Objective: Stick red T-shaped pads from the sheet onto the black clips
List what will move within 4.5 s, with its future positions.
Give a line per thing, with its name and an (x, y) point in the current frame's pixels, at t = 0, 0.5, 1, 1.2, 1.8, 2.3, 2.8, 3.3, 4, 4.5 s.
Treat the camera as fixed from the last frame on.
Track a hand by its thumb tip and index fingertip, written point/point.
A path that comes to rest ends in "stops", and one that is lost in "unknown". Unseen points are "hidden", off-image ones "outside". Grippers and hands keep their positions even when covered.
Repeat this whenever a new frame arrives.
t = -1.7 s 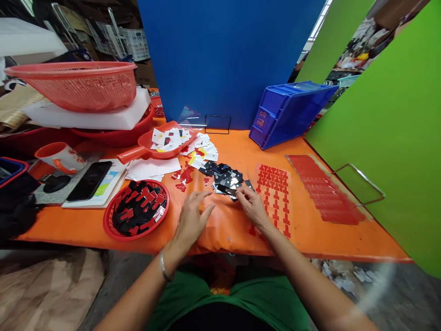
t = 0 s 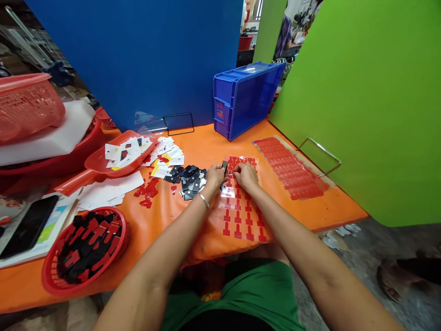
black clip: (225, 165) (224, 166) (204, 216) (188, 224) (184, 229) (184, 228) (191, 223) stops
red T-shaped pad: hidden (242, 166) (217, 182) (198, 205) (185, 216) (186, 220) (194, 226) stops
left hand: (225, 169)/(225, 168) (227, 168)/(226, 169) (204, 219)/(205, 216) (186, 228)/(190, 222) (182, 230)/(187, 225) (181, 230)/(186, 226) (191, 229)/(191, 227) (193, 232)/(194, 224) stops
right hand: (237, 172)/(235, 172) (243, 168)/(243, 170) (220, 198)/(222, 182) (206, 222)/(202, 197) (196, 233)/(186, 216) (196, 233)/(186, 218) (197, 224)/(201, 221) (193, 227)/(198, 223) stops

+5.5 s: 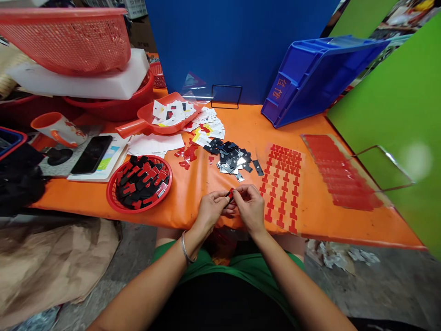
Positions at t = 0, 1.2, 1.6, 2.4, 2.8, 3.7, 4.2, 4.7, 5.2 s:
clear sheet of red T-shaped pads: (282, 184) (282, 184) (282, 184) (286, 187) (293, 197) stops
black clip: (231, 194) (231, 194) (191, 172) hidden hidden hidden hidden hidden hidden
red T-shaped pad: (232, 192) (232, 193) (193, 171) hidden hidden hidden hidden hidden hidden
black clip: (258, 167) (258, 167) (258, 167) (258, 167) (261, 169) hidden hidden hidden (254, 179)
red T-shaped pad: hidden hidden hidden hidden hidden hidden hidden (312, 169) (286, 183)
left hand: (232, 197)/(231, 195) (235, 195)/(232, 197) (188, 174)/(190, 174) (232, 189)/(235, 187) (256, 168)/(264, 166) (274, 175)/(271, 181) (286, 182)/(291, 173) (283, 165)/(282, 163) (258, 178)/(255, 178)
right hand: (235, 189)/(236, 192) (233, 189)/(235, 200) (246, 186)/(243, 191) (275, 195)/(277, 184) (295, 190)/(290, 185) (299, 175)/(297, 176) (297, 173)/(291, 176) (313, 170)/(315, 172) (287, 181)/(290, 186)

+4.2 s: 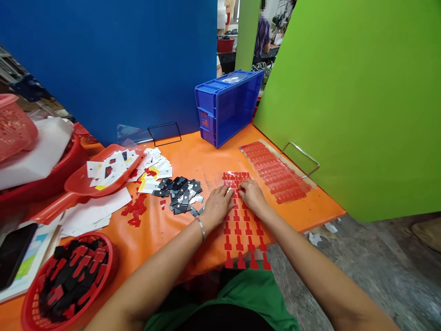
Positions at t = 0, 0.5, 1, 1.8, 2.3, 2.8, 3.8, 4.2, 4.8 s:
black clip: hidden hidden (207, 209) (199, 233) stops
red T-shaped pad: hidden (246, 185) (226, 210) (199, 237) (197, 238) (197, 237) (196, 234) stops
left hand: (233, 203)/(235, 192) (223, 191)/(223, 187) (207, 209)/(204, 211) (200, 246)/(202, 234) (199, 246)/(202, 233) (199, 246)/(202, 234) (200, 238)/(202, 233) stops
right hand: (241, 189)/(238, 193) (246, 187)/(249, 187) (225, 210)/(232, 210) (197, 236)/(204, 233) (197, 237)/(202, 235) (198, 236)/(202, 235) (199, 230)/(200, 233) (198, 230)/(202, 233) (193, 231)/(198, 236)

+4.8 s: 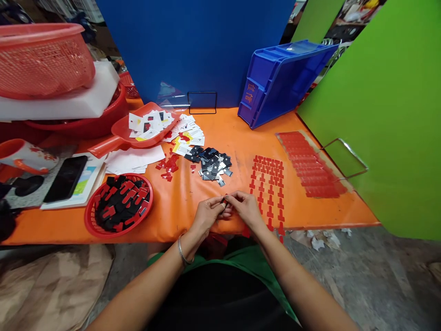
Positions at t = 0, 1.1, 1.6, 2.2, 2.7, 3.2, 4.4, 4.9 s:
black clip: hidden (228, 167) (225, 175) (219, 198) (219, 198) (218, 198) (269, 174) (267, 172)
left hand: (230, 203)/(230, 199) (151, 189)/(155, 182) (215, 188)/(218, 188) (216, 199)/(219, 199) (218, 199)/(220, 198) (218, 200)/(219, 198) (272, 170)/(269, 169) (269, 170)/(269, 169)
right hand: (226, 195)/(228, 201) (229, 166)/(228, 166) (227, 176)/(226, 179) (231, 203)/(222, 193) (229, 205)/(221, 193) (226, 207)/(221, 196) (280, 178)/(277, 177) (284, 177)/(280, 178)

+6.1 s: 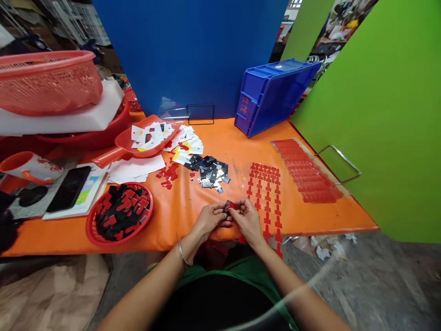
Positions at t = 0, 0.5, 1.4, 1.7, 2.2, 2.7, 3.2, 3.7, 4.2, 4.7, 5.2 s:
black clip: (227, 206) (226, 206) (227, 205) (226, 205) (227, 207) (228, 207) (228, 208) (227, 209) (166, 192) hidden hidden
red T-shaped pad: (233, 206) (229, 206) (230, 206) (228, 207) (229, 204) (229, 204) (228, 205) (228, 208) (168, 192) hidden hidden
left hand: (229, 216)/(230, 207) (230, 215)/(230, 208) (231, 212)/(231, 208) (229, 210)/(230, 207) (232, 211)/(232, 208) (230, 211)/(231, 208) (230, 210)/(231, 207) (235, 213)/(232, 211) (167, 196)/(169, 194) (174, 194)/(176, 193) (203, 174)/(200, 167)
right hand: (229, 207)/(235, 205) (228, 208)/(233, 206) (228, 208)/(232, 207) (230, 208)/(231, 207) (232, 203)/(233, 205) (232, 202)/(233, 204) (230, 203)/(235, 195) (229, 202)/(232, 210) (231, 200)/(230, 208) (227, 206)/(227, 209) (229, 213)/(228, 216)

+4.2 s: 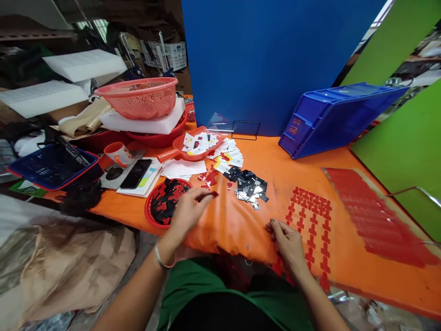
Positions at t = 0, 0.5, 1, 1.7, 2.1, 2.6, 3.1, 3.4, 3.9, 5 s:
black clip: hidden hidden (236, 177) (269, 231) (279, 223) (294, 191) (293, 187) (291, 189) (281, 206) (268, 224)
red T-shaped pad: hidden hidden hidden hidden hidden hidden hidden (306, 196) (299, 209) (271, 227)
left hand: (214, 197)/(215, 197) (217, 197)/(218, 197) (242, 185)/(240, 179) (272, 234)/(269, 235) (290, 222)/(278, 222) (298, 193)/(297, 191) (297, 189)/(295, 186) (295, 189)/(293, 186) (284, 213)/(284, 207) (269, 234)/(271, 226)
right hand: (271, 219)/(267, 227) (265, 224)/(263, 228) (269, 232)/(266, 235) (275, 226)/(272, 231) (327, 211)/(323, 212) (307, 198)/(306, 199) (308, 198)/(303, 199) (312, 198)/(310, 199) (299, 213)/(304, 215) (271, 225)/(275, 227)

